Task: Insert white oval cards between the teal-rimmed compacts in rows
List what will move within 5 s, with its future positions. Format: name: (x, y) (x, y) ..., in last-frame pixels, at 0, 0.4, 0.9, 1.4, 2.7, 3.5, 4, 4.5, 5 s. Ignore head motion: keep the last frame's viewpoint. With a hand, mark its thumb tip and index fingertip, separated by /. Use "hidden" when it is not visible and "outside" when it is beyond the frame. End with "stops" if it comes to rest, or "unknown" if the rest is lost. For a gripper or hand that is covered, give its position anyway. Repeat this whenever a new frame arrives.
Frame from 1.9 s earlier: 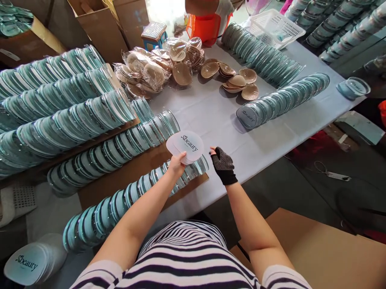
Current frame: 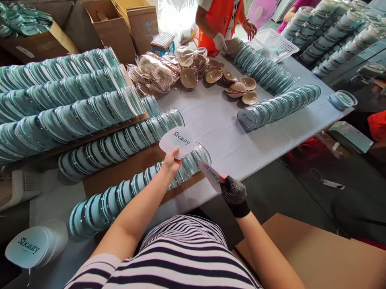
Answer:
handful of white oval cards: (177, 142) (182, 143) (182, 145) (183, 143) (167, 149) (168, 150) (165, 157) (157, 156) (157, 154)
white oval card: (210, 176) (195, 165) (195, 166) hidden hidden hidden hidden hidden hidden
white oval card: hidden hidden hidden hidden hidden hidden (171, 156) (190, 170) (182, 192)
left hand: (179, 148)/(176, 142) (183, 149)/(180, 143) (183, 150)/(180, 145) (185, 150)/(182, 144) (170, 153)/(167, 147) (171, 154)/(168, 148) (173, 162)/(170, 157) (160, 161)/(157, 155) (159, 158)/(157, 153)
right hand: (222, 177)/(219, 174) (199, 167)/(199, 167) (198, 168)/(197, 169) (201, 154)/(201, 152) (187, 174)/(189, 173) (182, 176)/(182, 180) (179, 162)/(184, 151) (195, 181)/(195, 179) (189, 200)/(189, 197)

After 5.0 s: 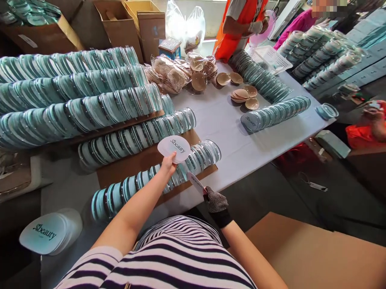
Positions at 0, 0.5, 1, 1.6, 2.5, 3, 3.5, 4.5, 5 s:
handful of white oval cards: (174, 149) (175, 149) (175, 150) (164, 157) (161, 155) (161, 155) (153, 160) (149, 162) (149, 162)
white oval card: (197, 184) (191, 173) hidden hidden hidden hidden hidden hidden hidden
white oval card: hidden hidden hidden (192, 158) (180, 175) hidden hidden hidden hidden
white oval card: hidden hidden hidden hidden hidden hidden (181, 168) (168, 185) hidden
left hand: (177, 152)/(173, 147) (177, 153)/(174, 147) (178, 153)/(174, 148) (167, 160)/(163, 155) (162, 158)/(160, 153) (164, 159)/(161, 155) (156, 163)/(153, 159) (149, 163)/(147, 158) (151, 165)/(149, 161)
right hand: (204, 190)/(203, 189) (192, 175)/(193, 176) (197, 162)/(194, 162) (196, 168)/(195, 165) (181, 180)/(181, 181) (183, 162)/(184, 155) (184, 180)/(184, 175) (166, 188)/(166, 188) (167, 174)/(169, 174)

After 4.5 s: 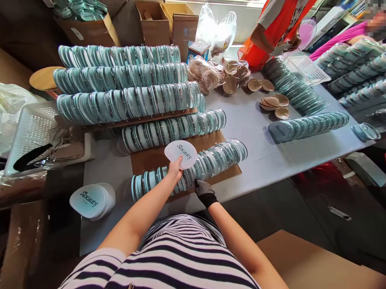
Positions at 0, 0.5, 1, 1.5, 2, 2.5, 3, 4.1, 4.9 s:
handful of white oval cards: (181, 154) (183, 154) (173, 161) (167, 158) (168, 159) (169, 158) (163, 163) (156, 159) (155, 162)
white oval card: hidden hidden (191, 164) (186, 186) (185, 181) hidden hidden hidden hidden
white oval card: hidden hidden hidden hidden hidden hidden (184, 163) (178, 189) hidden
left hand: (182, 156)/(179, 151) (184, 157)/(182, 153) (178, 164)/(176, 160) (168, 160)/(165, 156) (168, 160)/(167, 156) (170, 161)/(168, 157) (167, 163)/(164, 159) (158, 161)/(156, 157) (157, 162)/(154, 159)
right hand: (193, 182)/(191, 182) (199, 168)/(199, 169) (199, 173)/(197, 168) (191, 196)/(189, 191) (187, 186)/(188, 187) (189, 168)/(189, 164) (189, 172)/(189, 165) (179, 194)/(179, 195) (164, 183)/(163, 187)

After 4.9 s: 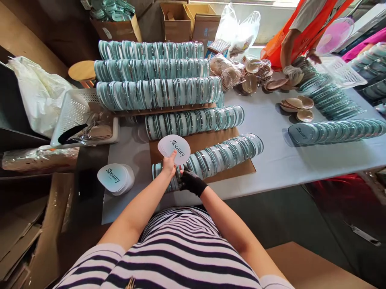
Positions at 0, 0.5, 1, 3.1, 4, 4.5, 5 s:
handful of white oval cards: (174, 149) (171, 151) (176, 147) (152, 156) (145, 171) (112, 175) (114, 176)
white oval card: hidden (181, 156) (230, 151) hidden hidden hidden hidden
white oval card: hidden hidden hidden hidden (157, 168) (178, 196) (164, 183)
left hand: (176, 150)/(173, 147) (182, 157)/(178, 151) (181, 149)/(177, 145) (151, 158)/(150, 155) (145, 172)/(142, 171) (130, 176)/(112, 171) unknown
right hand: (181, 169)/(179, 173) (190, 164)/(189, 153) (240, 160)/(237, 158) unknown

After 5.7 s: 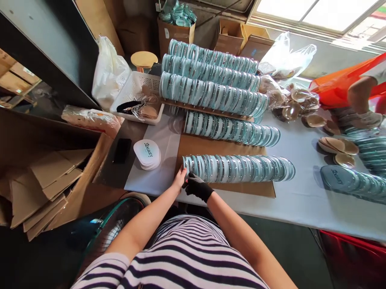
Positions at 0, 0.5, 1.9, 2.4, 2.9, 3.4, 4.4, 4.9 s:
row of teal-rimmed compacts: (231, 130) (231, 130) (248, 125) (258, 138) (244, 177) (243, 178) (236, 178) (236, 177)
left hand: (186, 167)/(187, 164) (183, 167)/(177, 161) (194, 120)/(187, 127) (190, 126)/(180, 129) (181, 170)/(177, 174) (180, 164)/(179, 159) stops
right hand: (185, 178)/(184, 178) (210, 184)/(208, 181) (279, 136)/(272, 138) unknown

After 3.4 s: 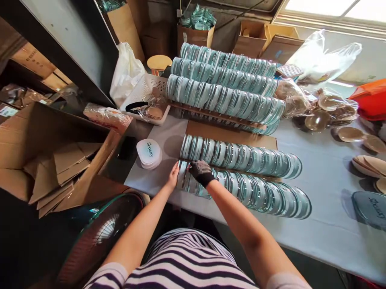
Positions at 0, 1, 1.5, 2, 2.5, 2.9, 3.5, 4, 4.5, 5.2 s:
left hand: (178, 166)/(179, 161) (179, 165)/(180, 160) (179, 165)/(181, 160) (185, 171)/(184, 162) (187, 175)/(189, 168) (187, 175)/(189, 168) (199, 187)/(204, 175) (198, 187)/(202, 174) (214, 191)/(215, 175) (213, 192)/(215, 176)
right hand: (192, 168)/(193, 168) (184, 167)/(185, 165) (180, 178)/(182, 179) (192, 179)/(194, 178) (191, 175)/(192, 174) (189, 199)/(189, 197) (204, 168)/(204, 168) (202, 202)/(201, 201) (218, 174)/(217, 173) (212, 206)/(211, 205)

